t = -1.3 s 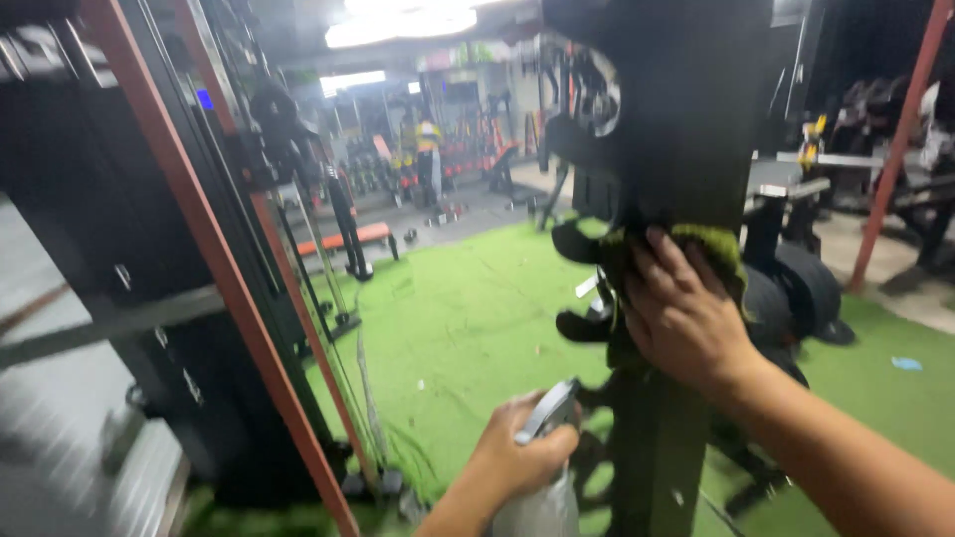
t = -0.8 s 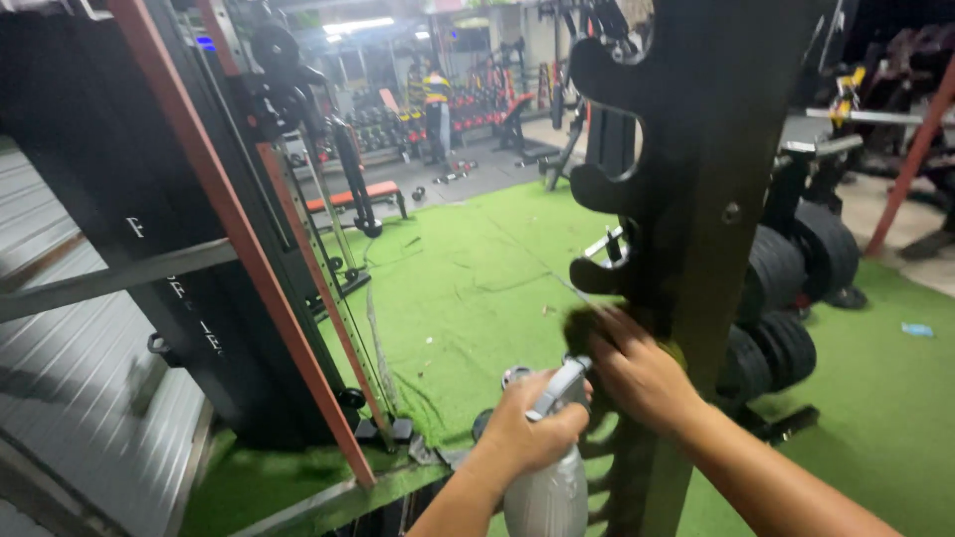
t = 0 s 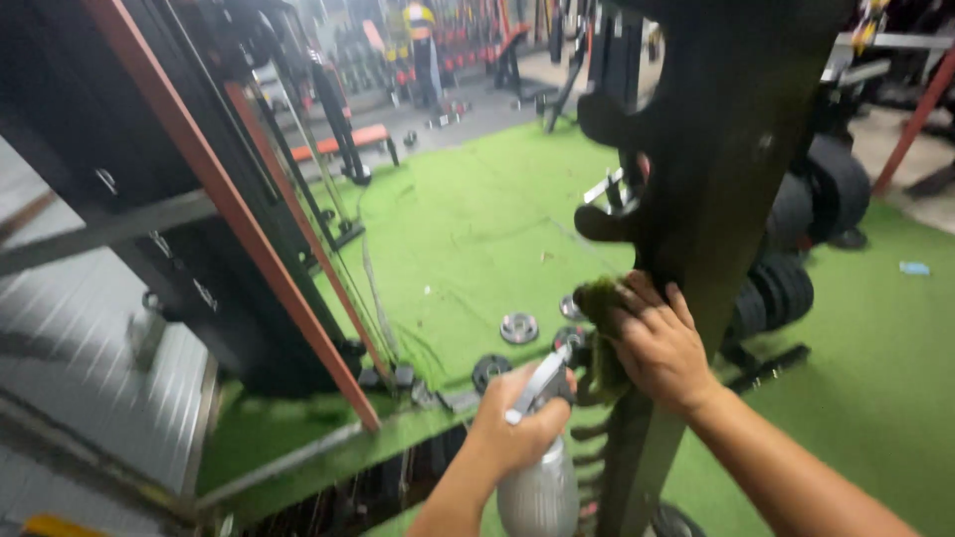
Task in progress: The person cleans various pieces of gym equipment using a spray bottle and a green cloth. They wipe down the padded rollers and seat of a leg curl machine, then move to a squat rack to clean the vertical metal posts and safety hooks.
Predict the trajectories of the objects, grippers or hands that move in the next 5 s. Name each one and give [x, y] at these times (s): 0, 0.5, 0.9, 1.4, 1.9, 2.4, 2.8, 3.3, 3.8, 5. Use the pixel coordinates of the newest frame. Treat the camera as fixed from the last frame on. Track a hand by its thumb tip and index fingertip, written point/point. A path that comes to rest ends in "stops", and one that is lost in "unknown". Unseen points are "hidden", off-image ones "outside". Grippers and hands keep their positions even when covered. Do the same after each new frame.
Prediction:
translucent spray bottle with grey trigger: [537, 459] [566, 505] [608, 478] [638, 409] [693, 358] [747, 364] [720, 442] [793, 391] [867, 379] outside
green cloth: [609, 331] [632, 437] [721, 324] [724, 198] [745, 147] outside [618, 296] [647, 171] outside [613, 233]
left hand: [560, 402]/[570, 389] [590, 447]/[596, 434] [628, 433]/[634, 413] [657, 350]/[656, 320] [707, 278]/[696, 253] [764, 244]/[729, 233] [706, 336]/[683, 323] [778, 286]/[748, 268] [846, 252]/[790, 223] outside
right hand: [617, 339]/[622, 312] [643, 458]/[621, 431] [668, 360]/[691, 332] [652, 246]/[663, 210] [713, 182]/[728, 141] outside [620, 309]/[617, 273] [632, 244]/[643, 190] outside [634, 166]/[627, 176]

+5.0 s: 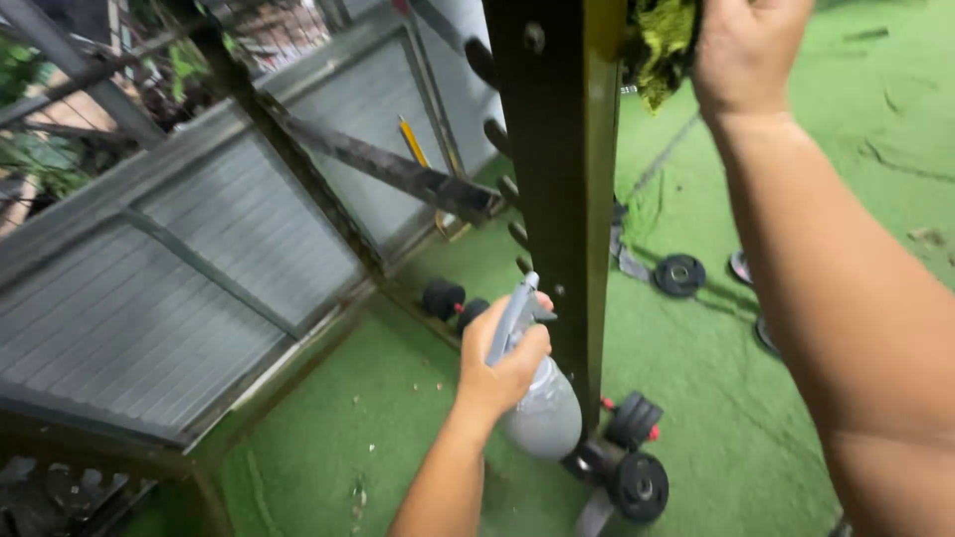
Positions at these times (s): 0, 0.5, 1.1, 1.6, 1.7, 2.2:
translucent spray bottle with grey trigger: [534, 385] [507, 393] [549, 403] [549, 439] [546, 434] [589, 413]
green cloth: [664, 45] outside [561, 349] [479, 254] [479, 287] [463, 266]
left hand: [538, 336]/[547, 313] [503, 335]/[513, 305] [533, 365]/[524, 336] [524, 385]/[518, 362] [518, 374]/[512, 349] [554, 363]/[539, 334]
right hand: outside outside [558, 365]/[542, 345] [480, 260]/[467, 233] [482, 275]/[469, 268] [456, 235]/[433, 247]

